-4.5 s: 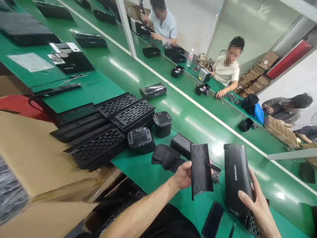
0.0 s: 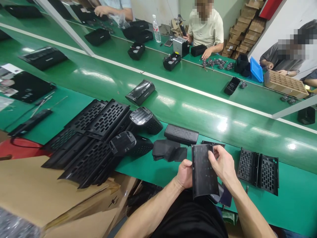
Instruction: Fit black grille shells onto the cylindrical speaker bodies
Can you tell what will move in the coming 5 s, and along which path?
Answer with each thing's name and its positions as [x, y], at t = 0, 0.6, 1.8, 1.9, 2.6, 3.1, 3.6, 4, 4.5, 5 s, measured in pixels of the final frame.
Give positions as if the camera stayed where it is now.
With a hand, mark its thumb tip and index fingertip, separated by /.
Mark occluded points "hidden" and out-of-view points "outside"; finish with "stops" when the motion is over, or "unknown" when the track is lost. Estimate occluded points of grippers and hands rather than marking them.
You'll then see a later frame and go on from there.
black speaker body with white logo: [216, 194] [216, 194] [216, 194] [216, 194] [209, 181] [233, 182] [219, 175] [214, 171] [215, 166] [212, 147]
black curved grille shell: [204, 171] [203, 163] [204, 163] [204, 163] [194, 160] [197, 162] [204, 168] [204, 165] [208, 163] [224, 140]
left hand: [190, 163]/[210, 161] [192, 158]/[211, 152] [194, 159]/[211, 153] [193, 158]/[210, 152] [183, 152]/[202, 150] [187, 156]/[202, 152] [203, 161]/[216, 152] [204, 161]/[217, 150] [208, 157]/[218, 147] [205, 147]/[213, 134]
right hand: [210, 152]/[211, 154] [210, 171]/[215, 155] [214, 162]/[216, 159] [220, 161]/[221, 159] [207, 186]/[209, 167] [240, 174]/[233, 157] [222, 167]/[232, 144] [220, 163]/[229, 142] [221, 159]/[233, 139] [221, 169]/[251, 148]

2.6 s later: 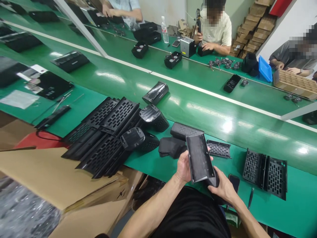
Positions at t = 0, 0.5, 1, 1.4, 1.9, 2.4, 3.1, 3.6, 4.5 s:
black speaker body with white logo: [213, 180] [238, 181] [226, 172] [221, 168] [221, 163] [220, 143] [258, 178] [261, 156] [243, 161]
black curved grille shell: [200, 157] [202, 159] [209, 166] [209, 163] [213, 162] [231, 139] hidden hidden [242, 159]
left hand: [188, 149]/[207, 148] [192, 153]/[207, 151] [209, 159]/[222, 151] [210, 159]/[223, 149] [214, 155]/[223, 146] [211, 144]/[219, 133] [213, 145]/[233, 102] [214, 136]/[222, 103] [211, 152]/[215, 130]
right hand: [211, 186]/[213, 167] [246, 174]/[239, 158] [228, 166]/[238, 144] [225, 161]/[235, 142] [226, 158]/[239, 139] [226, 168]/[259, 148] [253, 176]/[281, 155] [259, 167]/[275, 141] [235, 167]/[243, 142]

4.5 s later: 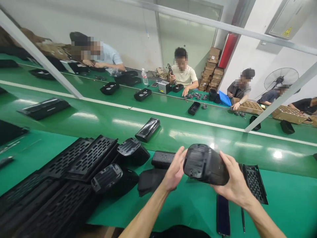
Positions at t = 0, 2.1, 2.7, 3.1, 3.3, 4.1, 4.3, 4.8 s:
black speaker body with white logo: [206, 165] [198, 222] [198, 222] [199, 221] [200, 220] [207, 213] [214, 212] [209, 203]
black curved grille shell: [214, 167] [198, 219] [199, 219] [199, 218] [200, 217] [207, 210] [214, 210] [214, 202]
left hand: [188, 167]/[191, 148] [186, 197]/[184, 205] [185, 203]/[184, 199] [185, 204]/[183, 196] [185, 206]/[184, 197] [190, 199]/[188, 186] [196, 201]/[194, 181] [195, 193]/[194, 172]
right hand: [211, 176]/[213, 152] [213, 207]/[213, 211] [214, 210]/[213, 211] [215, 209]/[214, 210] [215, 209]/[214, 211] [224, 210]/[222, 204] [230, 211]/[228, 205] [224, 208]/[217, 210]

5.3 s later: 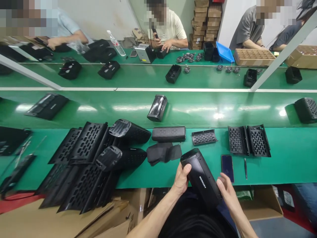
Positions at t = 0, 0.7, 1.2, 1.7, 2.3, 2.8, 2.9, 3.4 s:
black speaker body with white logo: [201, 178] [196, 210] [196, 210] [196, 225] [176, 174] [183, 171] [181, 175] [183, 180]
black curved grille shell: [207, 185] [196, 211] [197, 211] [192, 198] [186, 182] [190, 177] hidden hidden
left hand: [190, 165]/[191, 158] [193, 199]/[192, 196] [197, 206]/[192, 199] unknown
right hand: [216, 182]/[213, 175] [200, 218]/[200, 192] [203, 223]/[201, 200] outside/[207, 217] [216, 214]/[213, 203] [211, 212]/[207, 201] [213, 208]/[209, 197] [209, 202]/[203, 187]

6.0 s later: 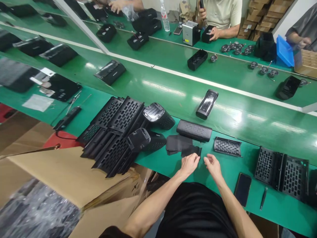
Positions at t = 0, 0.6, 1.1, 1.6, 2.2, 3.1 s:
black curved grille shell: [227, 147] [227, 147] [225, 149] [227, 165] [226, 175] [232, 171]
black mesh fabric sheet: [192, 152] [224, 153] [224, 153] [226, 166] [225, 176] [230, 172]
left hand: [199, 158]/[198, 162] [210, 151]/[210, 151] [214, 151]/[211, 149] [213, 154]/[205, 160] [210, 161]/[205, 162] [215, 167]/[212, 159]
right hand: [204, 157]/[205, 157] [232, 147]/[232, 149] [236, 149]/[238, 147] [242, 163]/[243, 161] [246, 173]/[245, 168] [252, 171]/[250, 169]

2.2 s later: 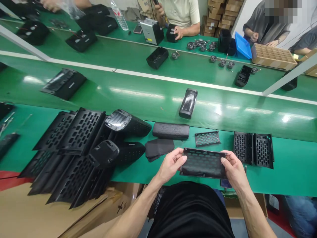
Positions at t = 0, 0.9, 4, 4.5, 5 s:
black curved grille shell: [204, 164] [208, 159] [184, 145] [188, 152] [192, 149]
black mesh fabric sheet: [204, 165] [208, 160] [186, 146] [189, 151] [193, 148]
left hand: [187, 155]/[185, 157] [192, 159]/[190, 154] [186, 146]/[193, 139] [186, 146]/[190, 140] [179, 135]/[198, 139]

